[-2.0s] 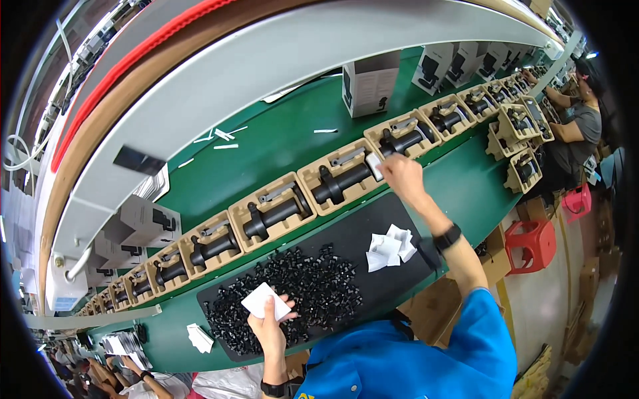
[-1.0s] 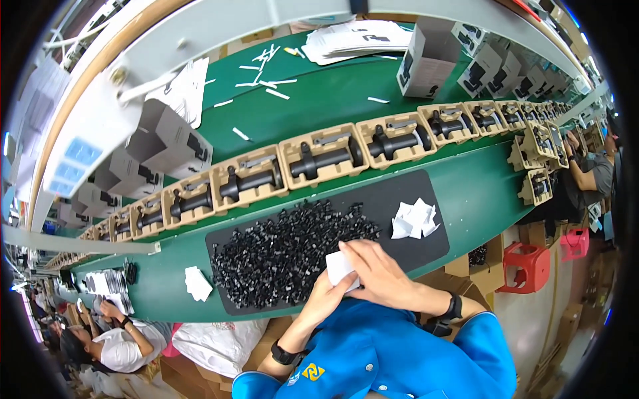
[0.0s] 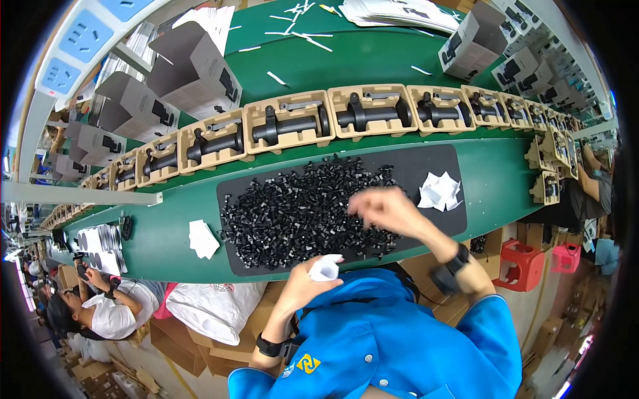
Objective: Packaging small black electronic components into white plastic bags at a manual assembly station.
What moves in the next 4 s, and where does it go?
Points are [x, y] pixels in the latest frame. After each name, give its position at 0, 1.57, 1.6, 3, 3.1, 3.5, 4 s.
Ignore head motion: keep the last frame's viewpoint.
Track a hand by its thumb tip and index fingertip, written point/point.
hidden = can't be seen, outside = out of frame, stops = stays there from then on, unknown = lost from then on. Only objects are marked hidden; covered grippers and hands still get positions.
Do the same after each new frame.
stack of white plastic bags: [323, 270] [328, 275] [328, 275] [307, 242] [312, 239] [310, 216] [262, 218]
small white plastic bag: [326, 267] [335, 274] [336, 276] [343, 262] [346, 258] [348, 232] hidden
left hand: [342, 283]/[340, 262] [344, 288]/[354, 256] [344, 290]/[357, 258] [331, 257]/[331, 238] [332, 255]/[334, 239] [314, 218]/[316, 217] [263, 211]/[270, 208]
right hand: [369, 225]/[357, 221] [369, 294]/[353, 278] [367, 295]/[353, 279] [363, 267]/[355, 250] [356, 262]/[355, 250] [362, 225]/[366, 223] [398, 117]/[397, 120]

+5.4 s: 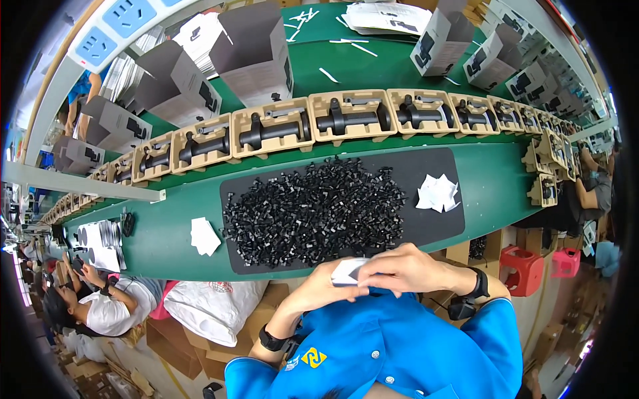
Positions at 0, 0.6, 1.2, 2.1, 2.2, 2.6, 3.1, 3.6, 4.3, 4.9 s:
stack of white plastic bags: [346, 273] [293, 264] [284, 268] [307, 269] [307, 271] [271, 267] [277, 249] [278, 239] [259, 206] [254, 210]
small white plastic bag: [349, 270] [296, 261] [287, 265] [313, 270] [315, 273] [300, 273] [313, 267] [311, 256] [375, 118] [381, 118]
left hand: [364, 286]/[369, 267] [312, 276]/[309, 255] [307, 278]/[304, 257] [320, 285]/[334, 256] [320, 286]/[333, 253] [300, 275]/[272, 222] [289, 256]/[295, 232] [300, 251]/[301, 236] [266, 203]/[274, 204] [258, 207]/[268, 203]
right hand: [368, 283]/[362, 276] [334, 208]/[330, 202] [327, 205]/[326, 203] [340, 284]/[324, 268] [335, 285]/[322, 270] [321, 282]/[309, 263] [330, 268]/[310, 255] [329, 263]/[323, 240] [379, 127]/[384, 130] [382, 124]/[388, 122]

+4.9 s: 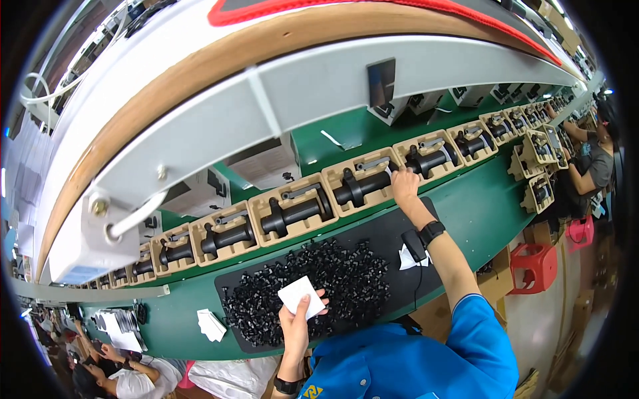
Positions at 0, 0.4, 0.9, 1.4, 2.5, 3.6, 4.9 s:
stack of white plastic bags: [301, 298] [317, 312] [310, 331] [314, 363] [273, 351] [271, 366] [244, 344]
small white plastic bag: hidden hidden hidden [314, 362] [275, 349] [288, 365] [270, 358]
left hand: [305, 295]/[311, 288] [329, 312]/[332, 298] [318, 334]/[325, 322] [328, 376]/[328, 358] [290, 359]/[286, 341] [291, 376]/[276, 339] [261, 355]/[251, 325]
right hand: [393, 180]/[398, 176] [334, 329]/[316, 294] [326, 346]/[307, 333] [319, 378]/[320, 372] [293, 328]/[289, 321] [311, 374]/[297, 364] [269, 361]/[274, 351]

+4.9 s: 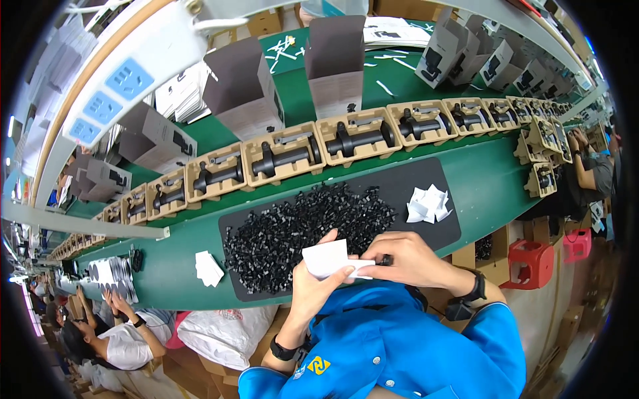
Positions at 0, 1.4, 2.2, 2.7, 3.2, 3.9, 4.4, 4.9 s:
stack of white plastic bags: [326, 258] [308, 249] [293, 304] [259, 293] [253, 296] [264, 298] [234, 300] [237, 281]
small white plastic bag: hidden hidden [289, 302] [261, 291] [254, 294] [270, 299] [247, 297] [257, 298]
left hand: [348, 268]/[334, 235] [320, 255]/[324, 244] [311, 319]/[316, 305] [275, 301]/[271, 285] [267, 302]/[265, 286] [277, 309]/[282, 283] [257, 307]/[240, 269] [239, 288]/[251, 274]
right hand: [368, 268]/[369, 258] [320, 272]/[306, 227] [300, 308]/[297, 305] [320, 226]/[315, 218] [315, 225]/[312, 222] [291, 313]/[281, 300] [257, 308]/[236, 284] [276, 300]/[253, 289]

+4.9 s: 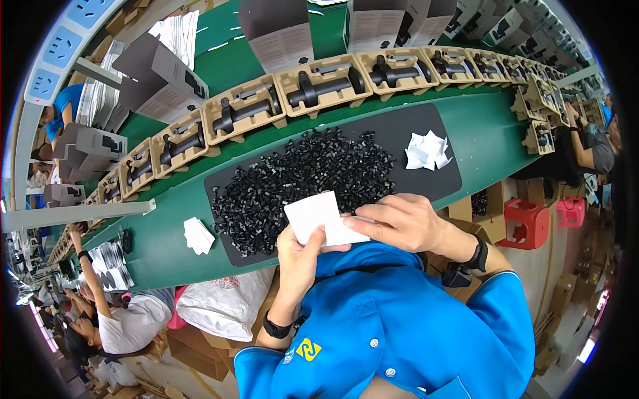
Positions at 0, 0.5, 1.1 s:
stack of white plastic bags: [313, 216] [307, 214] [288, 204]
small white plastic bag: [346, 231] [343, 230] [332, 223]
left hand: [319, 224]/[329, 206] [329, 225]/[315, 191] [290, 199]/[296, 198]
right hand: [371, 228]/[350, 218] [360, 231]/[351, 219] [342, 216]/[348, 210]

